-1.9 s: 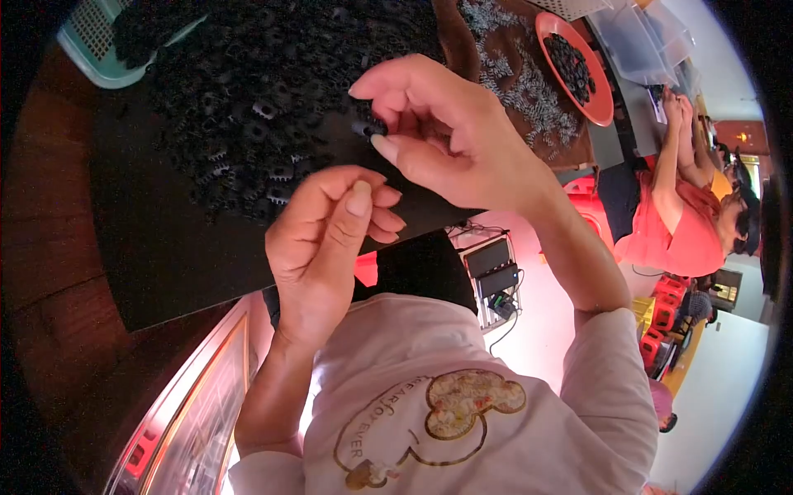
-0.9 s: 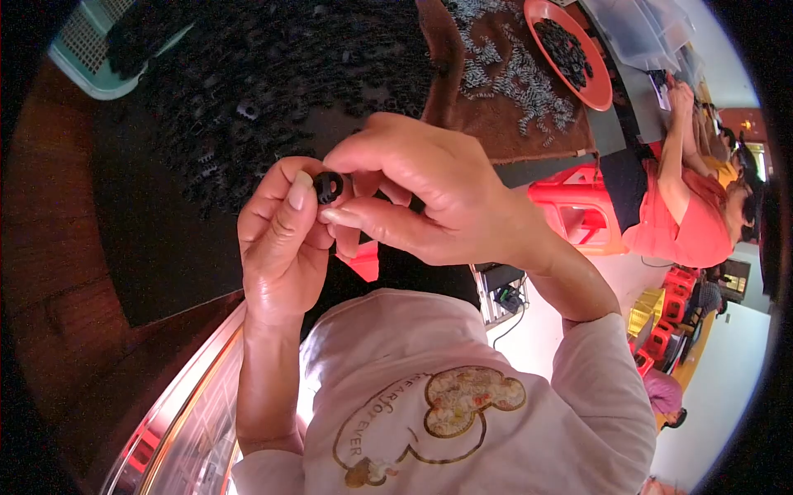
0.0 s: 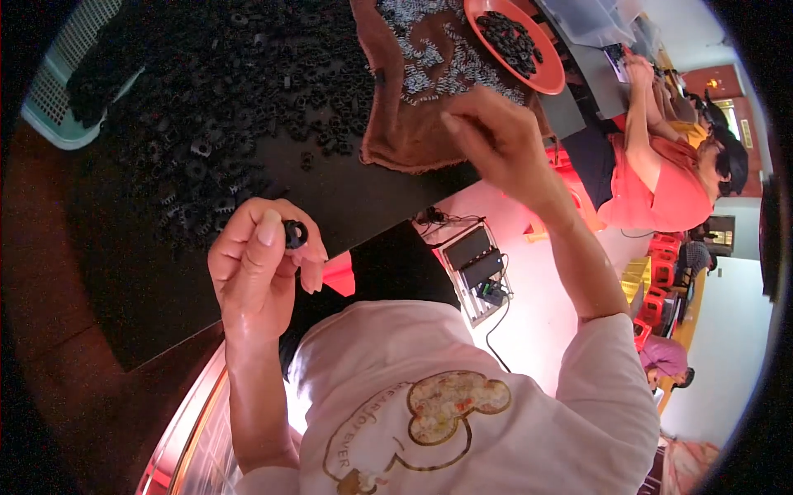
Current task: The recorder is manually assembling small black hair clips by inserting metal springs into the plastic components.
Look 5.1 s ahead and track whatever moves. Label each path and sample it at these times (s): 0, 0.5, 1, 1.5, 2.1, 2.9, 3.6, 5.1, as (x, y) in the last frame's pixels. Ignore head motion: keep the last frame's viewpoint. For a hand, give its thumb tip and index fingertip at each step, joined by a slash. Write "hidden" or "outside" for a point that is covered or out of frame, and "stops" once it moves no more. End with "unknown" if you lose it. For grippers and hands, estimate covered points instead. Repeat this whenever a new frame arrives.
black hair clip half: (294, 234) (290, 230) (277, 223) (260, 220) (312, 235) (321, 245) (324, 252) (343, 265)
small metal spring: hidden hidden (333, 208) (262, 216) hidden hidden hidden hidden
black hair clip half: hidden hidden hidden hidden hidden hidden (329, 180) (352, 265)
left hand: (262, 215)/(296, 236) (257, 213)/(295, 229) (243, 212)/(285, 216) (226, 211)/(266, 203) (283, 226)/(312, 229) (300, 236)/(324, 246) (299, 246)/(325, 250) (321, 259)/(340, 261)
right hand: (452, 133)/(454, 121) (440, 107)/(446, 100) (361, 196)/(360, 191) (292, 222)/(272, 206) (324, 247)/(301, 218) (338, 152)/(336, 142) (344, 194)/(345, 179) (368, 266)/(371, 262)

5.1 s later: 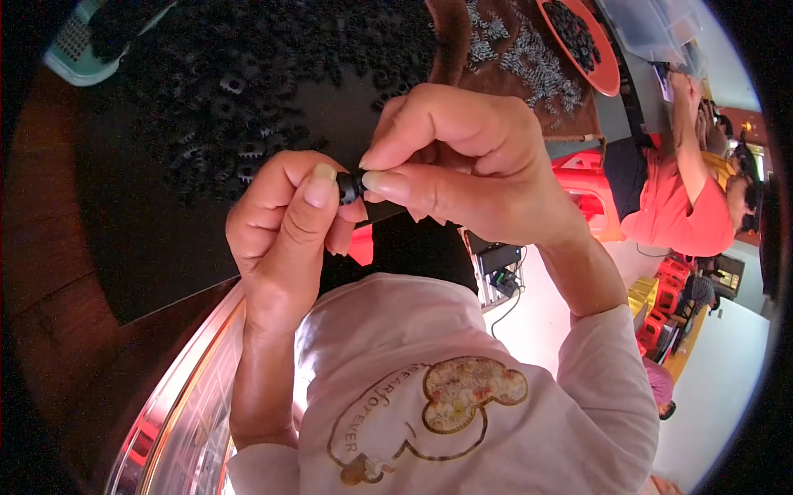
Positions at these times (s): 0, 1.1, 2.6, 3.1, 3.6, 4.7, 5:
black hair clip half: (347, 188) (312, 133) (354, 124) (341, 113) (322, 103) stops
black hair clip half: (362, 183) (322, 126) (365, 117) (349, 101) (331, 93) (335, 91) (336, 88)
left hand: (315, 170)/(345, 183) (281, 108)/(312, 129) (332, 101)/(353, 137) (313, 111)/(336, 120) (290, 104)/(315, 107) (306, 115)/(330, 98) (298, 110)/(330, 94)
right hand: (387, 187)/(392, 183) (354, 133)/(363, 134) (363, 172)/(396, 97) (354, 144)/(373, 79) (341, 122)/(337, 41) (353, 133)/(358, 54) (357, 128)/(355, 34)

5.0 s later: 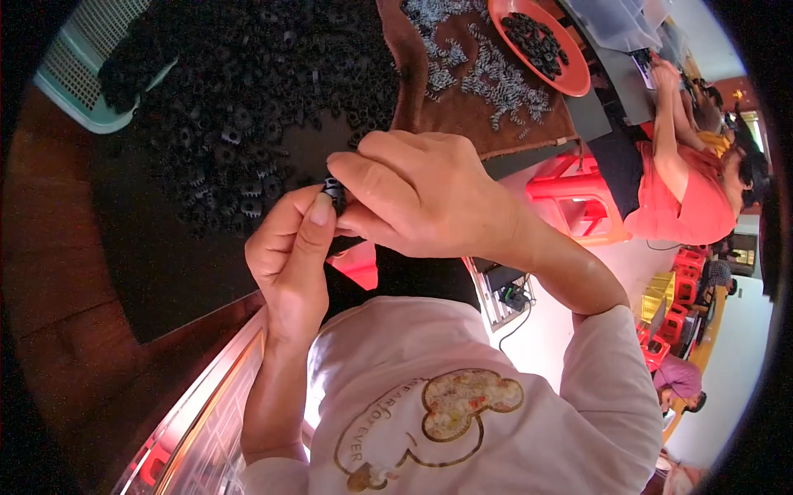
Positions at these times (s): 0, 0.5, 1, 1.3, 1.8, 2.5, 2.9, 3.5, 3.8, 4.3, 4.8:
black hair clip half: (333, 197) (348, 211) hidden hidden hidden hidden hidden hidden hidden hidden hidden
black hair clip half: (339, 189) (354, 208) hidden hidden hidden hidden hidden hidden hidden hidden hidden
black hair clip half: hidden hidden hidden hidden hidden hidden (292, 135) (319, 179) (337, 208) (349, 219) (353, 211)
left hand: (318, 207)/(336, 190) (329, 211)/(341, 206) (335, 214)/(360, 219) (342, 216)/(363, 225) (358, 221)/(367, 228) (371, 231)/(372, 235) (361, 225)/(371, 238) (303, 196)/(339, 218) (320, 210)/(342, 213) (335, 220)/(355, 221) (341, 210)/(357, 213)
right hand: (356, 211)/(346, 158) (366, 216)/(379, 192) (556, 60)/(554, 53) (493, 76)/(485, 64) (338, 135)/(336, 123) (330, 150)/(329, 137) (324, 146)/(329, 136) (371, 225)/(358, 198) (403, 158)/(395, 133) (465, 121)/(457, 106) (457, 120)/(462, 113)

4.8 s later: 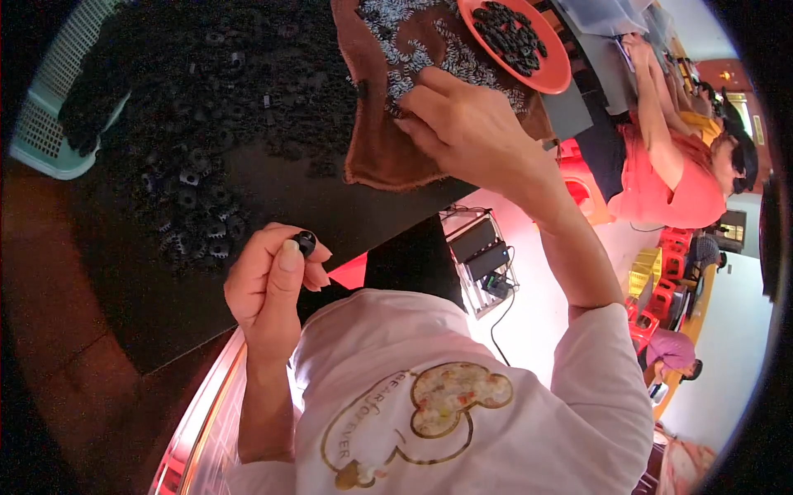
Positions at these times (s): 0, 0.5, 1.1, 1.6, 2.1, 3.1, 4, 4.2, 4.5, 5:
black hair clip half: (304, 244) (292, 241) (300, 258) (290, 273) (307, 273) (280, 251) (291, 252) (294, 254) (294, 250) (294, 247)
small metal spring: (395, 111) (338, 224) (305, 255) hidden hidden hidden hidden hidden hidden hidden
left hand: (289, 246)/(309, 244) (272, 243)/(303, 240) (276, 258)/(307, 254) (273, 268)/(305, 271) (286, 272)/(308, 277) (259, 255)/(290, 253) (271, 259)/(288, 235) (276, 260)/(290, 237) (278, 259)/(291, 236) (279, 253)/(293, 235)
right hand: (417, 124)/(422, 115) (376, 228)/(380, 218) (323, 253)/(337, 251) (292, 274)/(320, 256) (246, 191)/(237, 176) (312, 207)/(318, 196) (302, 239)/(315, 242) (308, 243)/(319, 244) stops

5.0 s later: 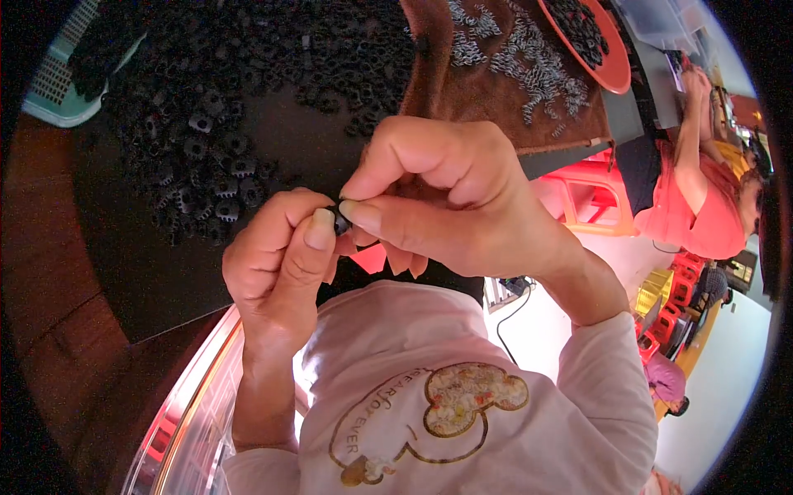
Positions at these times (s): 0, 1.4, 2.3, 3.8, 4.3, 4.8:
left hand: (321, 226)/(336, 205) (312, 214)/(337, 211) (327, 215)/(345, 214) (352, 245)/(358, 254) (367, 259)/(361, 268) (371, 263)/(361, 270)
right hand: (361, 217)/(376, 217) (352, 234)/(364, 187) (356, 218)/(345, 180) (412, 89)/(397, 59) (266, 175)/(264, 147) (284, 140)/(275, 122)

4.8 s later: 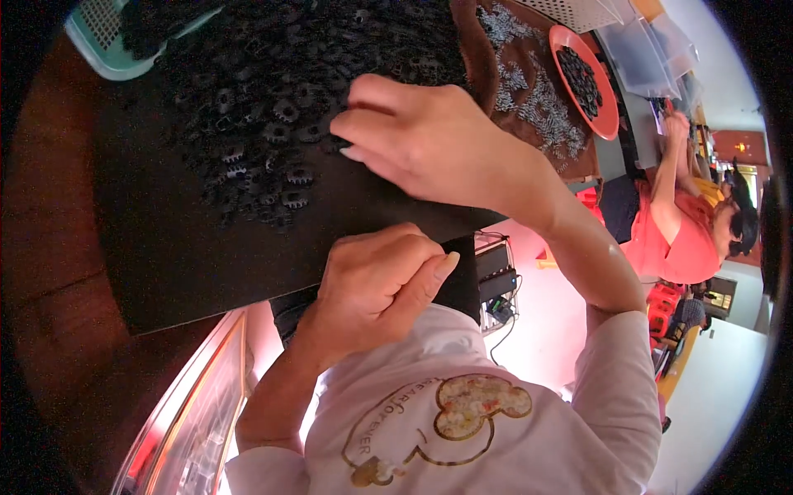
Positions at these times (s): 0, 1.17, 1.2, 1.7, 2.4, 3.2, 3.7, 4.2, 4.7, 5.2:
black hair clip half: (337, 142) (397, 214) (399, 215) (418, 225) (424, 234) (425, 223) (426, 223) (428, 227) (428, 232) (418, 222)
small metal spring: hidden hidden hidden hidden hidden hidden hidden (521, 136) (511, 158) (496, 190)
left hand: (446, 260)/(436, 266) (373, 217)/(399, 205) (373, 218)/(397, 205) (398, 212)/(417, 227) (415, 228)/(419, 238) (414, 218)/(421, 226) (415, 216)/(422, 225) (419, 220)/(422, 229) (417, 229)/(423, 233) (401, 212)/(413, 226)
right hand: (369, 152)/(369, 135) (421, 240)/(428, 197) (420, 242)/(426, 202) (461, 145)/(461, 132) (449, 117)/(427, 97) (544, 129)/(544, 121) (536, 132)/(535, 122) (535, 145)/(532, 133) (535, 145)/(541, 140) (503, 177)/(522, 186)

